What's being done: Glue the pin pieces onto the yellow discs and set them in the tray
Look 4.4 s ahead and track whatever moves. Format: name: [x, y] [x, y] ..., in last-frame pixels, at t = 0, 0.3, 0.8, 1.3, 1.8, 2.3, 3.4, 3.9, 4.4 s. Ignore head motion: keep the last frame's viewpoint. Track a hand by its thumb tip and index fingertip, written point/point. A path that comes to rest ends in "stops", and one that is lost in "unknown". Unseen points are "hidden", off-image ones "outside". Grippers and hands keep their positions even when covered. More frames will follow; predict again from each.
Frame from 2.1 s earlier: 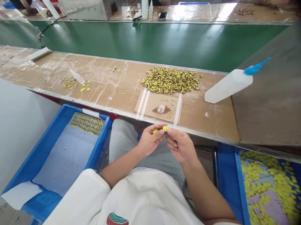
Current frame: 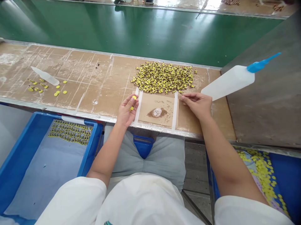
yellow and brown pin piece: hidden hidden hidden [180, 103] [179, 102] [160, 110] [164, 109] [161, 110] [160, 110]
right hand: [182, 96]/[184, 95] [184, 98]/[188, 93] [183, 103]/[180, 101] [182, 104]/[181, 102] [180, 104]/[182, 100] [162, 112]/[162, 109] [164, 110]/[168, 105] [160, 113]/[161, 111] [160, 113]/[162, 112]

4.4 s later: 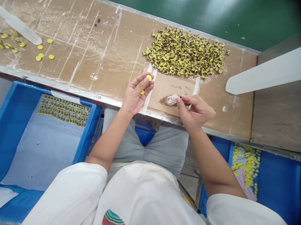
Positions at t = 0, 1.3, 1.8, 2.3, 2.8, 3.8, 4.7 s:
yellow disc: [149, 77] [180, 111] [180, 113] [179, 112] [178, 113] [170, 114] [160, 117]
yellow and brown pin piece: [179, 97] [198, 112] [190, 113] [187, 112] [184, 113] [173, 116] [163, 118]
handful of yellow discs: [142, 92] [163, 119] [162, 119] [161, 118] [160, 118] [149, 126] [141, 128]
left hand: [145, 77]/[144, 69] [178, 111]/[180, 105] [178, 113]/[180, 106] [178, 113]/[179, 106] [179, 114]/[178, 107] [172, 120]/[170, 108] [159, 122]/[156, 117]
right hand: [178, 100]/[180, 99] [203, 111]/[214, 107] [193, 113]/[204, 109] [190, 112]/[198, 107] [186, 115]/[196, 109] [175, 117]/[185, 112] [167, 117]/[175, 114]

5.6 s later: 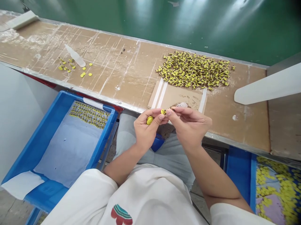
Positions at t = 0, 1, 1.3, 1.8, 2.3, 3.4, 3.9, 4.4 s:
yellow disc: [163, 112] [156, 113] [150, 105] [142, 90] [137, 82] stops
yellow disc: hidden hidden hidden hidden hidden [155, 124] [163, 124] [155, 112]
yellow and brown pin piece: [165, 112] [157, 113] [152, 103] [142, 88] [137, 80] stops
handful of yellow discs: [150, 120] [143, 121] [137, 117] [126, 117] [127, 116] [144, 121] [154, 124] hidden
left hand: [163, 116]/[161, 111] [156, 116]/[154, 113] [144, 109]/[145, 105] [122, 109]/[129, 104] [124, 109]/[130, 104] [144, 112]/[148, 108] [162, 124]/[163, 120] [155, 113]/[154, 108]
right hand: [167, 111]/[173, 108] [158, 109]/[162, 106] [154, 99]/[157, 96] [137, 82]/[138, 81] [136, 87]/[138, 86] [155, 126]/[159, 120] [163, 126]/[166, 125] [207, 91]/[211, 90]

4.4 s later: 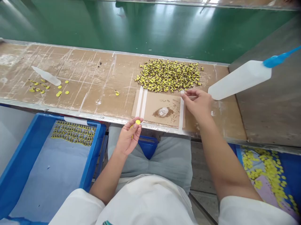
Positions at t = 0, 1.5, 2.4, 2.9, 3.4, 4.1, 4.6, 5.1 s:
yellow disc: [138, 122] [144, 101] [144, 101] [144, 101] [144, 101] [144, 101] [144, 101] [145, 106]
yellow and brown pin piece: hidden [180, 102] [167, 110] [167, 109] [167, 110] [166, 109] [166, 110] [181, 107]
left hand: [138, 124]/[137, 119] [141, 103]/[138, 94] [141, 102]/[141, 94] [142, 102]/[141, 95] [142, 102]/[142, 96] [142, 103]/[142, 97] [142, 103]/[142, 97] [144, 107]/[143, 103]
right hand: [183, 94]/[186, 93] [182, 103]/[183, 100] [168, 112]/[169, 110] [169, 112]/[171, 108] [167, 113]/[171, 109] [164, 112]/[168, 109] [165, 111]/[169, 109] [181, 104]/[181, 108]

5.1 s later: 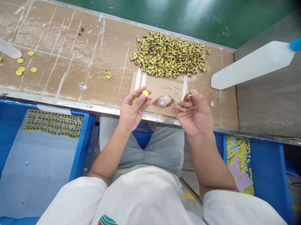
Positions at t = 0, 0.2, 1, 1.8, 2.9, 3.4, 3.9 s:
yellow disc: [145, 93] [153, 100] [149, 100] [148, 99] [165, 110] [168, 111] [167, 111]
yellow and brown pin piece: [190, 95] [197, 98] [176, 100] [170, 99] [180, 112] [175, 111] [173, 111]
handful of yellow discs: [135, 100] [142, 106] [139, 107] [138, 106] [152, 117] stops
left hand: [146, 95]/[144, 89] [152, 101]/[151, 94] [150, 102]/[148, 95] [148, 101]/[147, 95] [164, 110]/[165, 104] [167, 113]/[167, 105] [168, 113]/[167, 105]
right hand: [190, 92]/[188, 97] [196, 93]/[188, 98] [175, 103]/[180, 99] [171, 102]/[173, 98] [184, 111]/[192, 105] [180, 112]/[187, 107] [178, 112]/[184, 107]

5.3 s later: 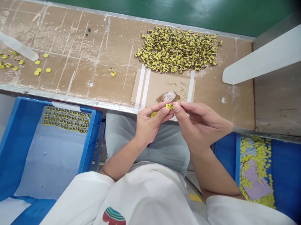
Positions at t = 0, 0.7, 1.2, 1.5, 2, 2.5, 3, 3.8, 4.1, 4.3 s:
yellow disc: [168, 107] [168, 106] [171, 107] [170, 107] [166, 108] [159, 111] [160, 120] [150, 122] [134, 118] [125, 116]
yellow and brown pin piece: [172, 107] [170, 107] [173, 107] [173, 107] [168, 109] [162, 112] [164, 120] [153, 121] [136, 117] [127, 115]
handful of yellow discs: [154, 114] [152, 118] [151, 121] [152, 121] [149, 122] [142, 125] [139, 132] [133, 136] [118, 132] [110, 133]
left hand: [169, 107]/[169, 101] [168, 111]/[167, 101] [172, 113]/[169, 100] [173, 112]/[168, 102] [169, 114]/[165, 102] [162, 118]/[156, 112] [164, 127]/[155, 117] [154, 129]/[148, 120] [136, 124]/[130, 115] [128, 124]/[120, 115]
right hand: [175, 110]/[182, 103] [173, 112]/[181, 105] [177, 110]/[185, 104] [177, 109]/[185, 104] [173, 109]/[179, 104] [166, 111]/[171, 107] [165, 115]/[174, 111] [155, 119]/[162, 113] [138, 114]/[144, 109] [129, 112]/[135, 106]

